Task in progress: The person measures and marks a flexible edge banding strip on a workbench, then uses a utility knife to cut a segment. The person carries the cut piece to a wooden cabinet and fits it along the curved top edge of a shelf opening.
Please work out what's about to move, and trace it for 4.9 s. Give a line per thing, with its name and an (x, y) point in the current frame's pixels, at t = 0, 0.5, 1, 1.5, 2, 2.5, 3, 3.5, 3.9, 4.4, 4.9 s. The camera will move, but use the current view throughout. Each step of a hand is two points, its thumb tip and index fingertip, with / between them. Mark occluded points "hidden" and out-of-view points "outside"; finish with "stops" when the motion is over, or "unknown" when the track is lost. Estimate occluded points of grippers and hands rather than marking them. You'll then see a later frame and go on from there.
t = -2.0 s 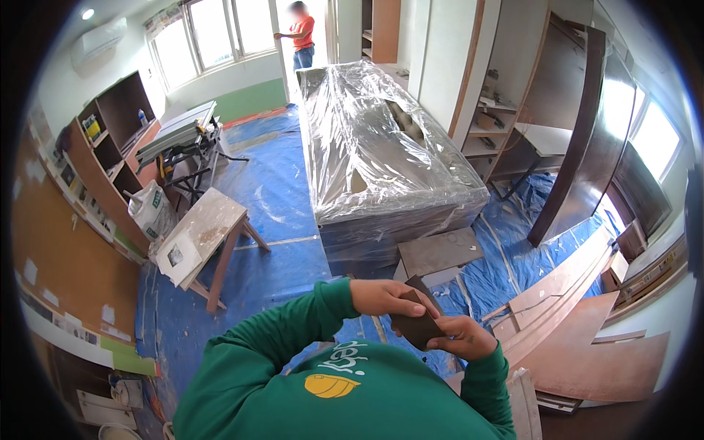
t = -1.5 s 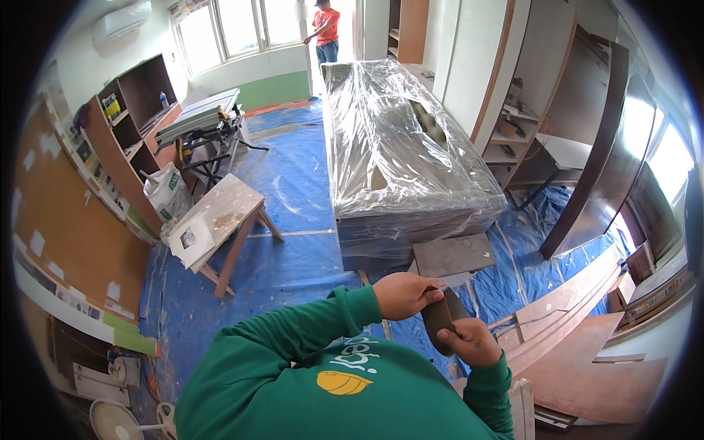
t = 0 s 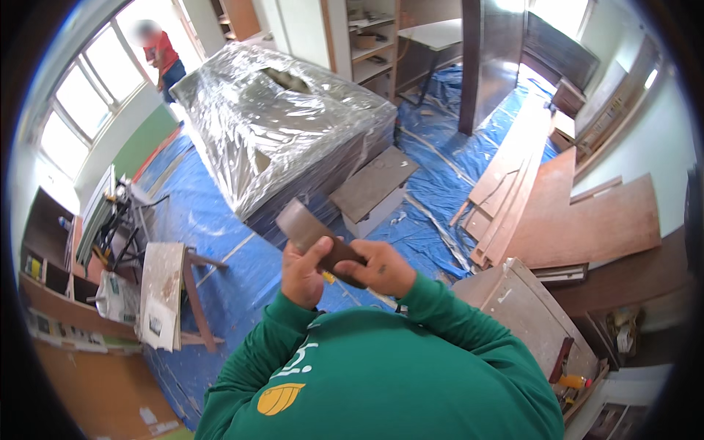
brown wood-grain edge banding strip: (311, 235) (291, 235) (307, 231) (307, 220) (305, 215) (362, 174) (427, 208) (406, 221) (400, 181) (441, 134) (472, 125)
left hand: (322, 238)/(325, 225) (259, 195)/(253, 180) (285, 205)/(284, 191) (329, 240)/(330, 220) (332, 241)/(340, 223) (378, 269)/(369, 229) (389, 283)/(384, 284) (406, 243)/(408, 235) (405, 193)/(408, 192) (438, 144)/(444, 147) (472, 124)/(472, 125)
right hand: (339, 267)/(349, 265) (348, 290)/(345, 283) (352, 267)/(351, 263) (347, 260)/(349, 251) (351, 263)/(354, 255) (392, 220)/(375, 221) (441, 206)/(432, 207) (437, 237)/(440, 242) (434, 208)/(433, 210) (457, 169)/(457, 174) (479, 143)/(476, 140)

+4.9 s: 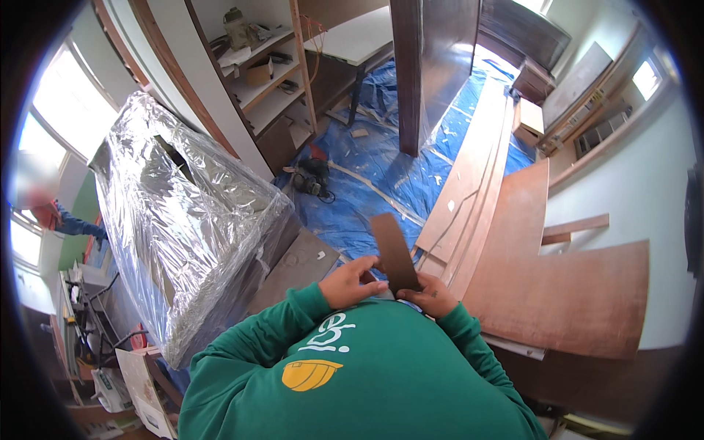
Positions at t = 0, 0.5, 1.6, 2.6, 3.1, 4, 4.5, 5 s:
brown wood-grain edge banding strip: (393, 251) (455, 226) (394, 97) (304, 82) (304, 96) (282, 104) (272, 93) (270, 92)
left hand: (382, 286)/(388, 269) (402, 142)/(460, 113) (378, 74)/(364, 90) (268, 102)/(272, 106) (274, 128)/(280, 128) (261, 119)/(259, 120) (258, 110)/(254, 114) (254, 109)/(253, 112)
right hand: (399, 293)/(398, 276) (454, 249)/(452, 248) (409, 104)/(402, 103) (327, 64)/(333, 57) (325, 77)/(323, 76) (309, 71)/(310, 70) (306, 63)/(309, 62) (307, 65)/(312, 64)

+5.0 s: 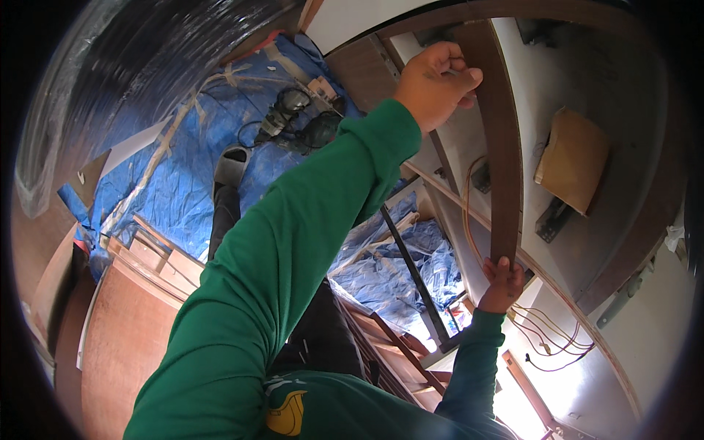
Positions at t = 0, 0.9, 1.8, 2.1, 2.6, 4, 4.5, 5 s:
brown wood-grain edge banding strip: (504, 145) (496, 144) (503, 152) (502, 146) (501, 145) (501, 146) (495, 159) (488, 148)
left hand: (479, 76)/(470, 64) (473, 52)/(467, 35) (487, 50)/(485, 32) (480, 47)/(475, 36) (478, 34)/(481, 31) (466, 29)/(477, 35) (461, 27)/(468, 37) (439, 9)/(432, 18)
right hand: (505, 258)/(502, 261) (493, 257)/(492, 258) (496, 257)/(494, 259) (492, 258)/(490, 261) (491, 259)/(490, 261) (500, 261)/(505, 262) (498, 257)/(507, 257) (500, 238)/(506, 245)

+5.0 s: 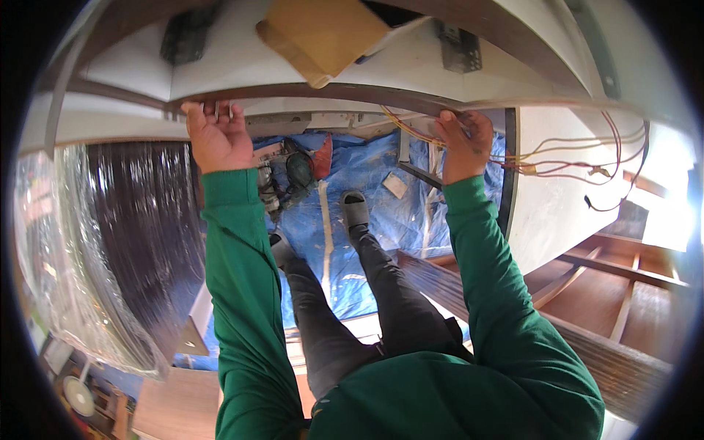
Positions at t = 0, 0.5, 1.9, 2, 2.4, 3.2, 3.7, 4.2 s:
brown wood-grain edge banding strip: (319, 92) (334, 89) (316, 85) (317, 85) (301, 92) (307, 76) (312, 74) (316, 82)
left hand: (183, 104)/(198, 98) (174, 106)/(194, 102) (178, 110)/(180, 106) (177, 108)/(180, 107) (174, 108)/(187, 106) (203, 76)/(219, 86) (207, 73)/(221, 83) (208, 79)/(218, 86)
right hand: (445, 116)/(465, 112) (427, 102)/(452, 104) (397, 87)/(436, 99) (397, 87)/(437, 98) (398, 92)/(430, 102) (434, 78)/(462, 86) (435, 80)/(457, 82) (438, 88)/(458, 88)

